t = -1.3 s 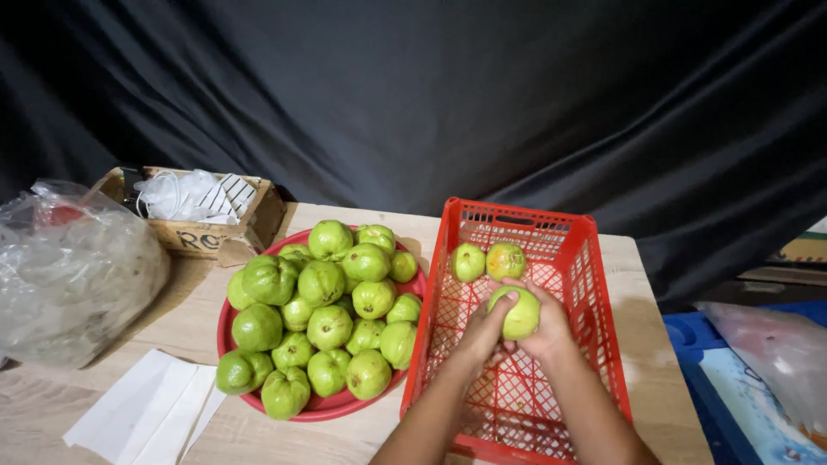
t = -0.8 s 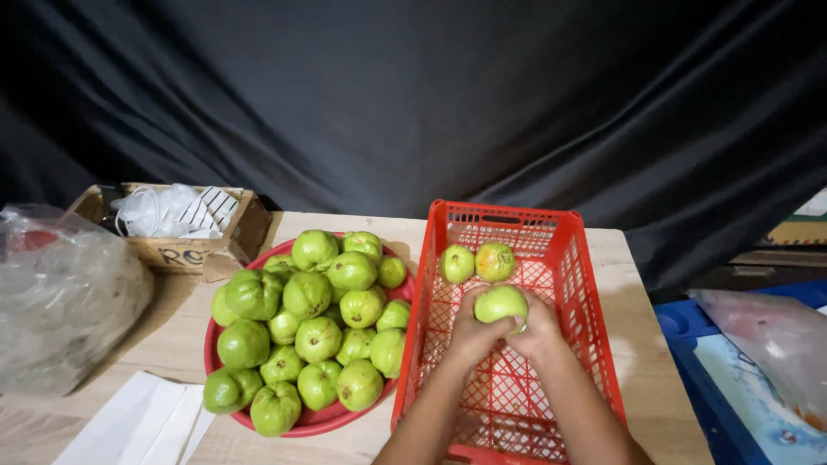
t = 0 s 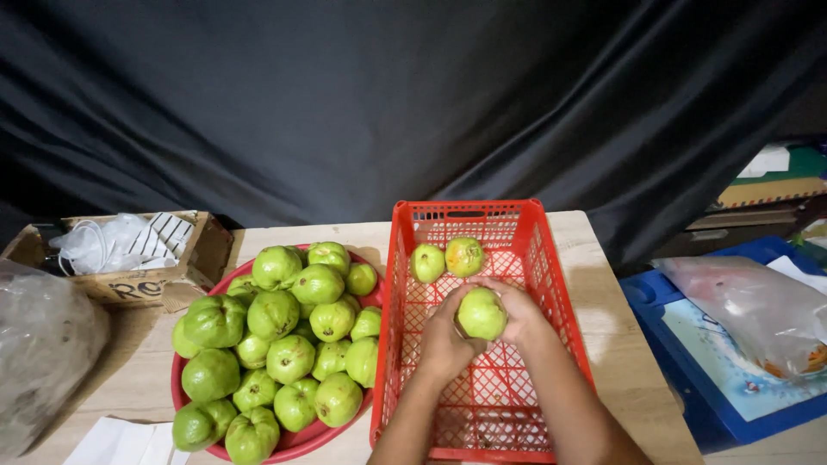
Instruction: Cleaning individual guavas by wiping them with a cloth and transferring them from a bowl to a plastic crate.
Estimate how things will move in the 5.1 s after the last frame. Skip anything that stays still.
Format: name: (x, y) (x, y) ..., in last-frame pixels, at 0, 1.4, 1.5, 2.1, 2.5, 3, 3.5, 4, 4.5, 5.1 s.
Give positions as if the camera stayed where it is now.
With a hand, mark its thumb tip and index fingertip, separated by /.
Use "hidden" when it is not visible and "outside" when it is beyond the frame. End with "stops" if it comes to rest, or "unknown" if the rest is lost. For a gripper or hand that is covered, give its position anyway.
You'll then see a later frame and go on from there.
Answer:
pale green guava: (482, 314) (474, 288) (473, 282) (504, 249) (502, 249) (504, 254) (506, 261) stops
oblong darker green guava: (318, 284) (318, 284) (318, 284) (318, 284) (318, 284) (318, 284) (318, 284) (353, 279) (398, 272) (456, 318)
small crumpled white tissue: hidden hidden hidden hidden hidden hidden hidden (431, 330) (451, 312) (421, 310)
left hand: (490, 346)/(472, 288) (494, 308)/(453, 272) (496, 305)/(448, 266) (515, 267)/(490, 231) (503, 268)/(494, 228) (511, 270)/(489, 232) (462, 266)/(445, 248) (341, 294)/(319, 254) (423, 277)/(376, 248) (421, 309)/(431, 300)
right hand: (487, 278)/(473, 279) (494, 265)/(470, 264) (494, 268)/(471, 267) (528, 291)/(512, 288) (550, 335)/(537, 327) (508, 296)/(502, 284) (449, 348)/(439, 330) (435, 336)/(419, 308) (452, 311)/(444, 292) (462, 350)/(464, 291)

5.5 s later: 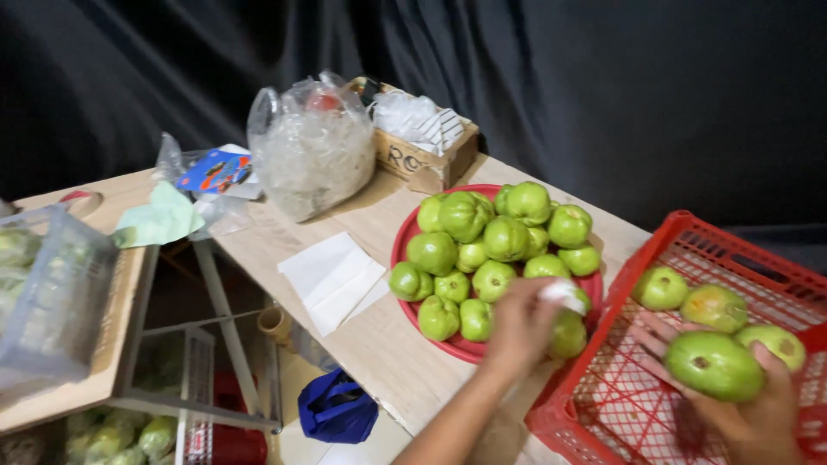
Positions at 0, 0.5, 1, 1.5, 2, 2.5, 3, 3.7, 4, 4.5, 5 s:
oblong darker green guava: (713, 366) (685, 344) (682, 346) (686, 349) (689, 338) hidden hidden hidden (755, 353) (740, 350) (723, 346)
small crumpled white tissue: (562, 296) (390, 342) (402, 344) stops
white tissue sheet: (329, 278) (329, 278) (327, 270) (318, 251) (569, 230) (789, 385) (691, 313) (689, 334) (689, 329) (710, 342) (778, 340)
left hand: (555, 300)/(554, 284) (391, 347)/(388, 339) (332, 292)/(331, 280) (298, 239)/(299, 243) (632, 252)/(644, 250) (793, 367)/(812, 335) (720, 304)/(681, 269) (669, 294)/(676, 314) (672, 288)/(674, 305) (699, 313)/(662, 280) (766, 339)/(710, 323)
right hand: (759, 346)/(679, 323) (728, 323)/(672, 310) (723, 328)/(674, 315) (728, 332)/(683, 316) (753, 333)/(708, 309) (796, 355)/(736, 320) (809, 347)/(731, 310) (742, 332)/(728, 322) (819, 361)/(756, 333) (802, 330)/(759, 328) (767, 337)/(778, 336)

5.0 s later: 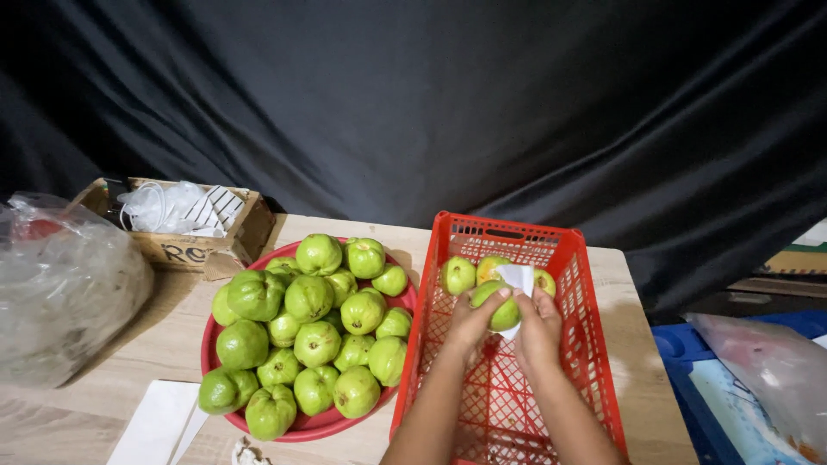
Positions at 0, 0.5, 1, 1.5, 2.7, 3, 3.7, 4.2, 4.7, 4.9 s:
oblong darker green guava: (495, 305) (488, 310) (482, 314) (501, 319) (496, 319) (505, 316) (509, 326) (499, 319) stops
white tissue sheet: (514, 287) (481, 295) (492, 297) (506, 346) (505, 322) (513, 342) (516, 350) (527, 323) (518, 328) (518, 328)
left hand: (513, 287)/(488, 289) (471, 276)/(469, 291) (469, 281)/(480, 298) (486, 287)/(494, 297) (495, 292)/(495, 296) (491, 287)/(501, 293) (507, 296)/(512, 299) (486, 284)/(505, 291) stops
right hand: (511, 286)/(521, 281) (472, 315)/(488, 287) (481, 300)/(493, 285) (511, 291)/(498, 303) (497, 285)/(485, 290) (513, 290)/(513, 307) (526, 291)/(519, 308) (559, 284)/(531, 274) (545, 288)/(514, 268) (546, 288)/(513, 269)

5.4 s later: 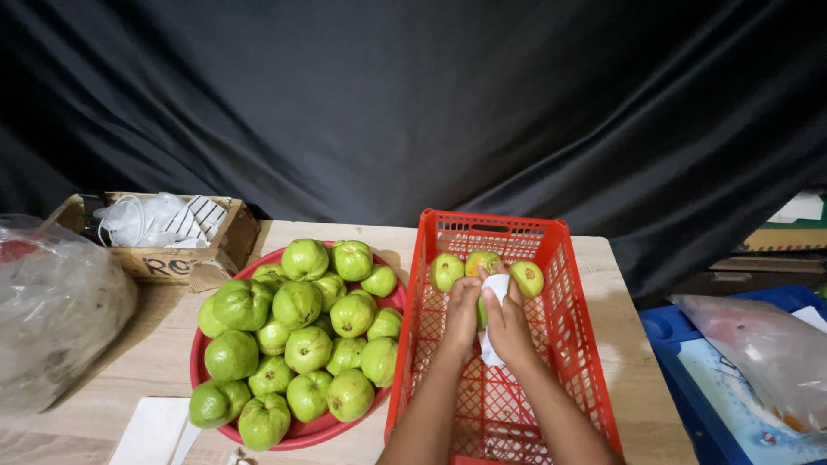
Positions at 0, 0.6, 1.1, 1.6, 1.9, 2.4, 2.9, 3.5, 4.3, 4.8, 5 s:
oblong darker green guava: (483, 310) (495, 312) (483, 302) (506, 313) (501, 309) (501, 314) (504, 303) (531, 304) (493, 293) (445, 306) (444, 302)
white tissue sheet: (494, 314) (502, 340) (497, 328) (510, 341) (516, 327) (512, 341) (514, 342) (527, 344) (506, 339) (493, 343) (491, 345)
left hand: (477, 282)/(482, 280) (476, 284)/(481, 290) (502, 306)/(490, 281) (499, 335)/(505, 290) (508, 324)/(496, 290) (504, 343)/(510, 295) (521, 332)/(501, 286) (532, 331)/(518, 282) (506, 314)/(477, 282) (464, 310)/(440, 311) (464, 309)/(441, 310)
right hand: (486, 290)/(479, 272) (508, 279)/(487, 294) (495, 289)/(485, 286) (523, 291)/(511, 300) (541, 293)/(514, 289) (510, 295)/(501, 301) (527, 284)/(512, 295) (555, 287)/(537, 289) (516, 289)/(504, 303) (487, 295)/(479, 308) (482, 298)/(471, 310)

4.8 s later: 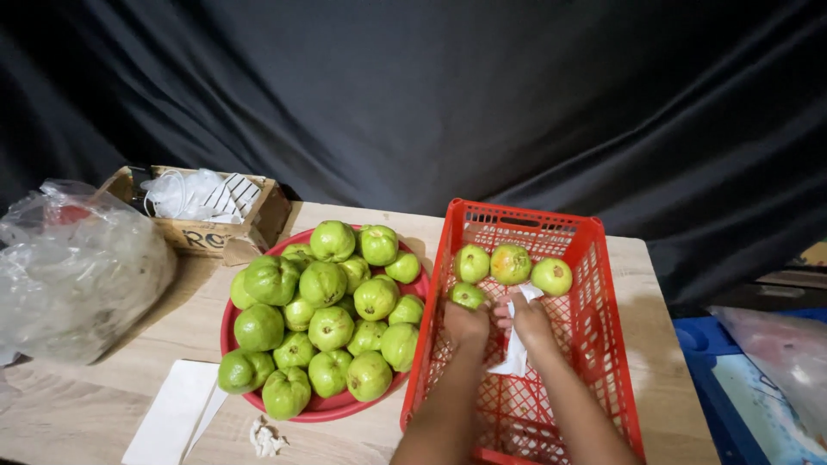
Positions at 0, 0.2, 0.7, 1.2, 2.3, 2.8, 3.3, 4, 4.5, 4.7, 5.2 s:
round green guava: (332, 242) (332, 242) (332, 242) (332, 242) (374, 202) (509, 282) (510, 293) (516, 307) (530, 317) (520, 312) (534, 312)
white tissue sheet: (516, 338) (512, 340) (512, 341) (517, 337) (505, 332) (541, 314) (526, 301) (532, 324) (539, 345) (527, 341) (556, 339)
left hand: (487, 303)/(462, 302) (487, 302)/(464, 302) (476, 306)/(460, 306) (470, 267)/(443, 237) (403, 220)/(355, 188) (535, 307)/(488, 257) (524, 316)/(504, 274) (526, 335)/(516, 282) (537, 344)/(533, 289) (526, 340)/(519, 286) (544, 342)/(528, 278)
right hand: (513, 290)/(503, 302) (507, 292)/(495, 303) (505, 294)/(494, 305) (507, 291)/(502, 298) (504, 287)/(495, 296) (555, 269)/(551, 255) (510, 289)/(511, 267) (527, 290)/(522, 281) (546, 289)/(532, 293) (527, 281)/(519, 294) (557, 282)/(529, 277)

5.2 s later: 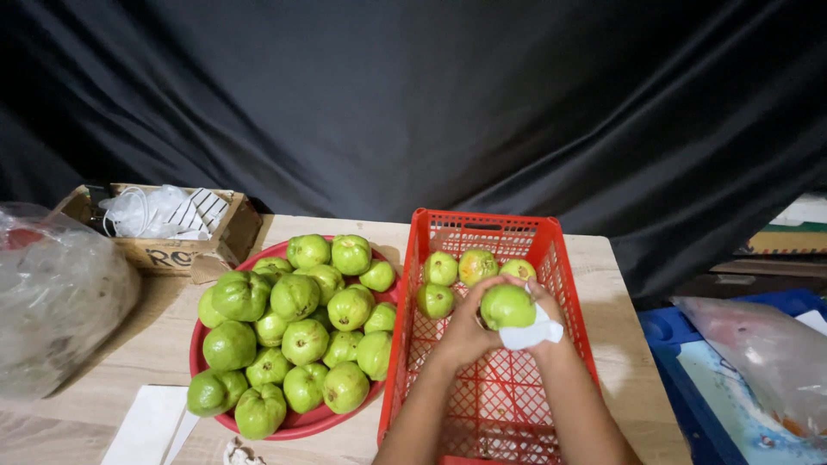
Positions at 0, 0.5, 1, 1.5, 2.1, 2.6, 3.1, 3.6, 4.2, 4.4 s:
round green guava: (507, 307) (473, 314) (472, 321) (488, 318) (473, 319) (463, 312) (489, 329) (482, 311) (475, 303) (472, 300)
white tissue sheet: (530, 333) (481, 333) (480, 330) (497, 340) (519, 307) (509, 351) (533, 303) (506, 339) (506, 287) (501, 283)
left hand: (516, 336)/(499, 275) (466, 273)/(473, 278) (470, 282)/(477, 283) (489, 292)/(495, 292) (455, 290)/(474, 302) (434, 288)/(457, 298) (469, 296)/(487, 311) (465, 281)/(487, 297) (459, 271)/(476, 282) (452, 270)/(466, 277)
right hand: (528, 278)/(502, 275) (476, 292)/(467, 272) (474, 292)/(470, 276) (489, 277)/(479, 288) (585, 292)/(563, 276) (526, 279)/(503, 283) (608, 270)/(589, 244) (531, 269)/(509, 262) (523, 269)/(515, 262) (517, 285)/(511, 275)

